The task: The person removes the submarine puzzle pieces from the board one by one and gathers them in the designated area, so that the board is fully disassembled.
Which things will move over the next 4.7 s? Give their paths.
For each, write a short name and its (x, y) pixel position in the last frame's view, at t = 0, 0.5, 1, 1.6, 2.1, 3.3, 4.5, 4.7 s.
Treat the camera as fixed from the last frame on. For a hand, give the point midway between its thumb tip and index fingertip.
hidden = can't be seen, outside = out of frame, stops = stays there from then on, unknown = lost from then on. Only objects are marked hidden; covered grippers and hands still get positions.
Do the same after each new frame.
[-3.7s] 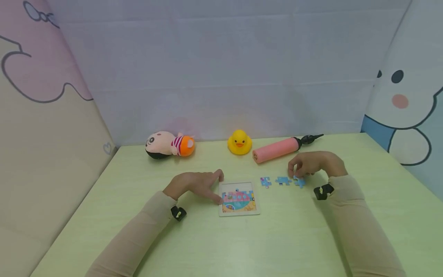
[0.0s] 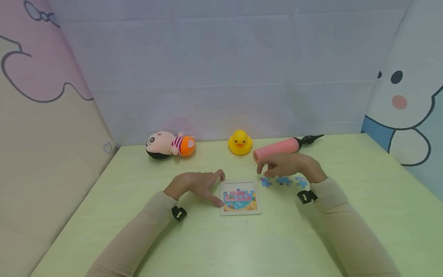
right hand: (261, 175) (254, 178) (249, 182) (243, 187) (239, 192) (235, 199) (234, 196) (233, 194)

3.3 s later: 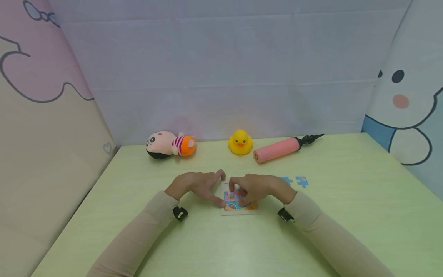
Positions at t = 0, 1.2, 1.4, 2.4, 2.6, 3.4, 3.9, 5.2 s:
pink and blue edge puzzle piece: (230, 196) (231, 194) (230, 194) (232, 193) (234, 192) (242, 192) (251, 191) (266, 193)
right hand: (235, 199) (234, 196) (233, 194) (234, 192) (236, 191) (244, 189) (252, 189) (267, 190)

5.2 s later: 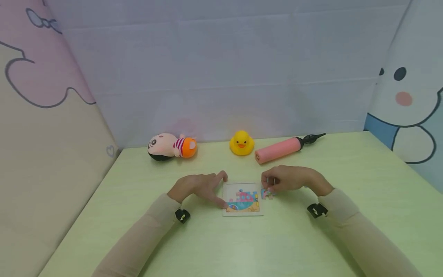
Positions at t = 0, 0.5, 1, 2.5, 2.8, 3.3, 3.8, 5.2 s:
right hand: (268, 190) (270, 191) (272, 192) (270, 191) (265, 191) (257, 191) (251, 194) (246, 199)

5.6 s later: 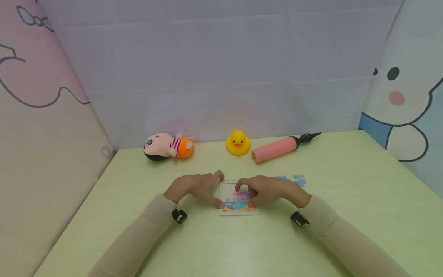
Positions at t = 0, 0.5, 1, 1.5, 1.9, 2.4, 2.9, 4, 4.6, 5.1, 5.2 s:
pink center puzzle piece: (239, 196) (239, 196) (239, 196) (239, 196) (239, 196) (239, 196) (239, 196) (239, 195) (241, 194) (247, 191) (249, 190)
right hand: (242, 198) (242, 199) (242, 198) (242, 197) (242, 198) (242, 197) (242, 198) (241, 195) (240, 194) (246, 191) (248, 190)

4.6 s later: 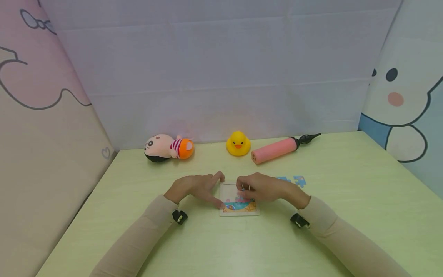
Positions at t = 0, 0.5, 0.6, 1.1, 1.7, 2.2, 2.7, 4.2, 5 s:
pink center puzzle piece: (242, 195) (247, 191) (249, 190) (257, 189) (268, 190) (277, 190) (283, 193) (286, 194) (287, 198)
right hand: (241, 194) (246, 192) (248, 190) (255, 188) (264, 187) (274, 184) (280, 186) (284, 188) (280, 185)

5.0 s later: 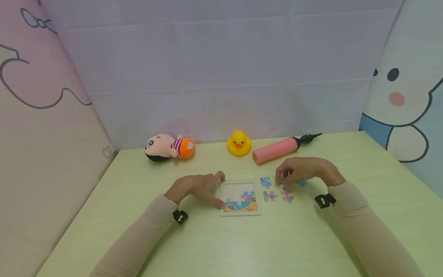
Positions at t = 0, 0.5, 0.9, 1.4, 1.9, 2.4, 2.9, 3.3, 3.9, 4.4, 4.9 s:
right hand: (281, 185) (273, 183) (267, 186) (259, 189) (252, 194) (250, 200) stops

